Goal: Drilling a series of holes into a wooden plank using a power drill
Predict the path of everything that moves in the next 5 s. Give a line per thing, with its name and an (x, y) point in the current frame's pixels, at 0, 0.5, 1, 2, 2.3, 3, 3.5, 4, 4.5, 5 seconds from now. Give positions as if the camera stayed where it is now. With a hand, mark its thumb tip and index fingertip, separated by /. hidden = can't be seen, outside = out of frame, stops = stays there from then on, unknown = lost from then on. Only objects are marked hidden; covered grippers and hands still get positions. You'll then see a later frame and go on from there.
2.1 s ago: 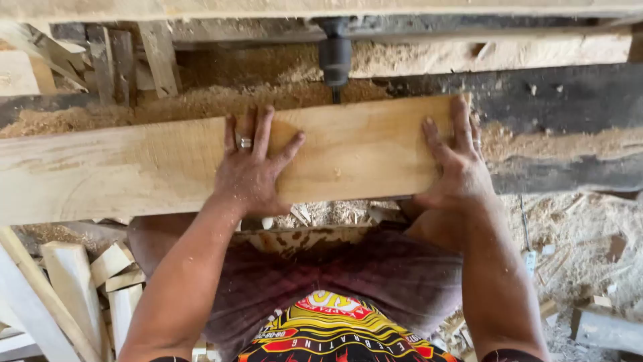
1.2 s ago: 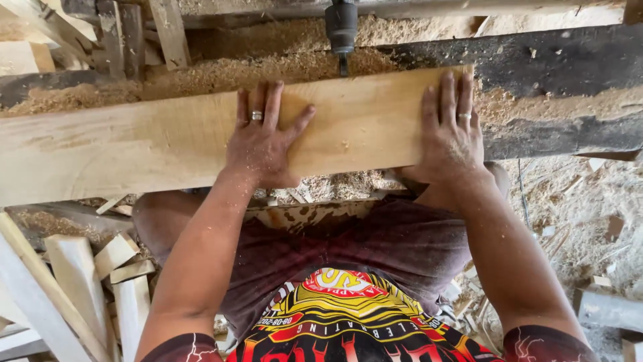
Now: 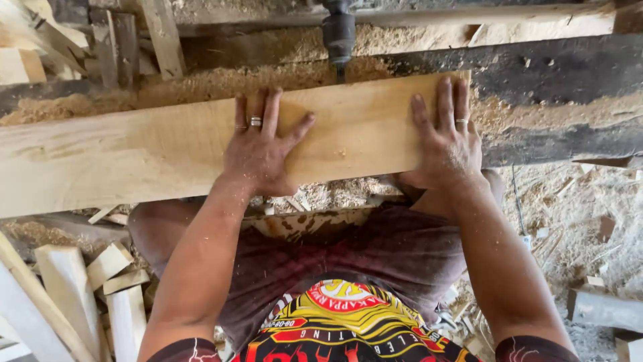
long light wooden plank: (235, 146) (242, 146) (245, 151) (273, 147) (274, 147) (278, 142) (280, 137) (281, 126) (275, 139) (272, 154)
left hand: (286, 184)/(312, 114) (278, 185)/(312, 115) (282, 194)/(307, 126) (290, 179)/(309, 131) (290, 178)/(309, 128) (299, 173)/(311, 129) (296, 174)/(314, 125) (292, 169)/(314, 113) (293, 178)/(309, 119) (298, 183)/(305, 142)
right hand: (402, 171)/(415, 93) (401, 171)/(415, 92) (390, 180)/(411, 111) (387, 162)/(409, 110) (386, 161)/(409, 111) (393, 161)/(411, 112) (398, 156)/(413, 107) (407, 137)/(414, 93) (392, 149)/(409, 94) (386, 177)/(402, 126)

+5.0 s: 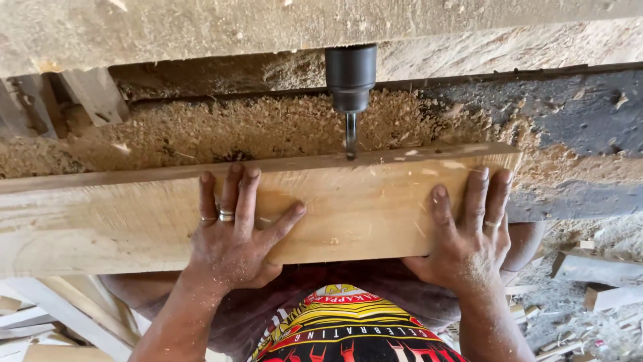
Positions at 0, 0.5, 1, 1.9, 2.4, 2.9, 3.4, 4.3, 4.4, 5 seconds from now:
long light wooden plank: (257, 216) (263, 206) (265, 201) (267, 203) (264, 195) (260, 202) (240, 238) (259, 204) stops
left hand: (291, 254)/(301, 203) (289, 241)/(303, 195) (286, 239)/(303, 198) (283, 250)/(303, 195) (284, 236)/(301, 186) (280, 245)/(301, 188) (274, 271)/(297, 217) (278, 237)/(293, 194) stops
right hand: (406, 230)/(436, 187) (405, 222)/(435, 179) (399, 221)/(437, 175) (410, 213)/(439, 172) (419, 210)/(439, 165) (418, 211)/(439, 165) (412, 257)/(429, 197) (396, 219)/(425, 178) stops

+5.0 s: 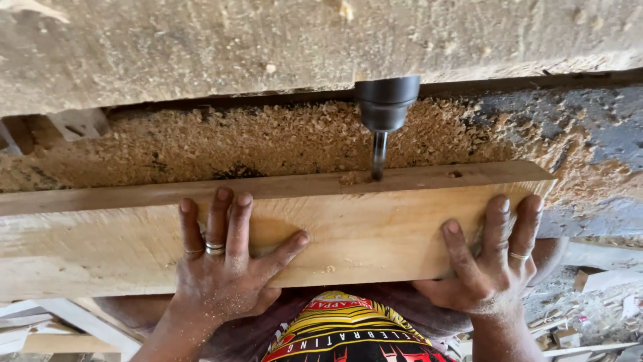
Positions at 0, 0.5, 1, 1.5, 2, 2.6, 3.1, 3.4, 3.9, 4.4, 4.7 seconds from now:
long light wooden plank: (267, 235) (271, 237) (271, 241) (270, 234) (266, 232) (248, 251) (260, 241) (264, 229) (267, 225) (270, 232) (269, 233)
left hand: (288, 274)/(303, 229) (287, 273)/(305, 233) (291, 284)/(306, 233) (287, 279)/(305, 227) (286, 275)/(301, 221) (278, 285)/(302, 235) (288, 280)/(305, 230) (287, 270)/(301, 223) (288, 267)/(302, 219) (294, 273)/(307, 224) (283, 276)/(306, 223)
right hand: (415, 248)/(446, 215) (414, 251)/(448, 218) (420, 255)/(450, 219) (425, 248)/(454, 210) (428, 240)/(454, 203) (413, 254)/(446, 211) (414, 246)/(445, 214) (407, 239)/(450, 205) (408, 241)/(446, 203) (414, 241)/(453, 203) (417, 243)/(457, 209)

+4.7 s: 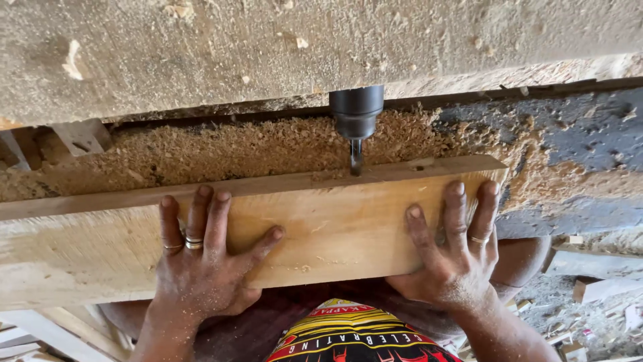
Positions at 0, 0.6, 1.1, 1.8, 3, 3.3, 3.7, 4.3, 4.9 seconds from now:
long light wooden plank: (244, 237) (240, 233) (238, 228) (232, 253) (238, 230) (238, 233) (238, 232) (236, 224) (239, 233)
left hand: (262, 280)/(279, 226) (268, 278)/(275, 220) (264, 271)/(272, 215) (261, 282)/(272, 234) (258, 269)/(270, 221) (262, 271)/(271, 221) (261, 273)/(271, 220) (260, 273)/(263, 211) (263, 262)/(273, 216)
right hand: (388, 242)/(411, 203) (392, 234)/(413, 194) (394, 230)/(413, 187) (381, 253)/(404, 208) (379, 241)/(399, 199) (384, 234)/(402, 197) (386, 235)/(401, 195) (383, 228)/(405, 183) (382, 234)/(402, 195)

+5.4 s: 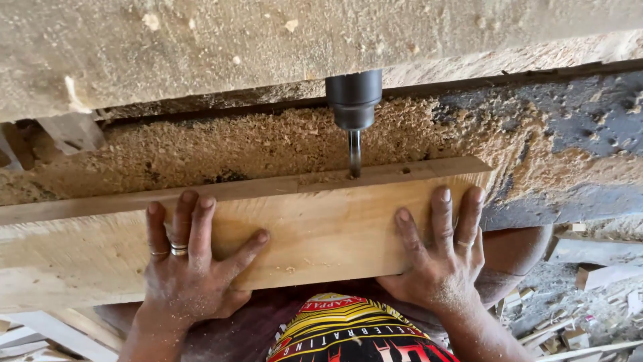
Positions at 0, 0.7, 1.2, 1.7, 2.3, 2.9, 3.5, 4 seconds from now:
long light wooden plank: (235, 238) (239, 230) (241, 232) (242, 232) (247, 225) (249, 216) (242, 230) (248, 229)
left hand: (256, 281)/(265, 228) (254, 275)/(262, 219) (261, 278)/(268, 223) (261, 276)/(268, 222) (259, 275)/(267, 215) (264, 260)/(265, 199) (260, 274)/(268, 220) (263, 271)/(268, 218)
right hand: (376, 243)/(399, 206) (378, 232)/(397, 197) (378, 237)/(400, 203) (374, 238)/(401, 202) (375, 233)/(405, 198) (376, 226)/(408, 176) (373, 238)/(399, 203) (369, 234)/(403, 202)

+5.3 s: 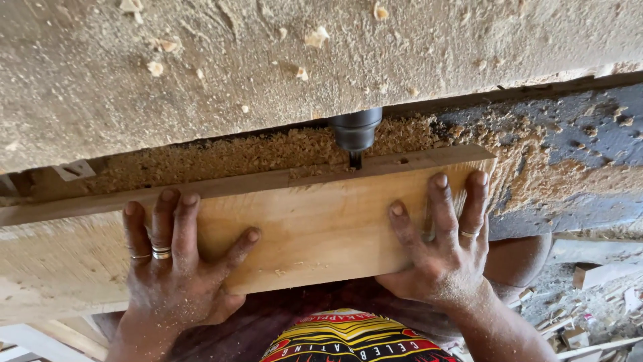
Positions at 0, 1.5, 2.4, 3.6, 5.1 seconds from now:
long light wooden plank: (233, 237) (230, 266) (237, 243) (227, 248) (237, 250)
left hand: (250, 285)/(252, 224) (255, 309)/(259, 249) (250, 288)/(258, 236) (249, 294)/(252, 238) (260, 288)/(265, 237)
right hand: (368, 243)/(391, 203) (370, 263)/(387, 227) (372, 253)/(389, 218) (368, 252)/(387, 210) (382, 253)/(389, 217)

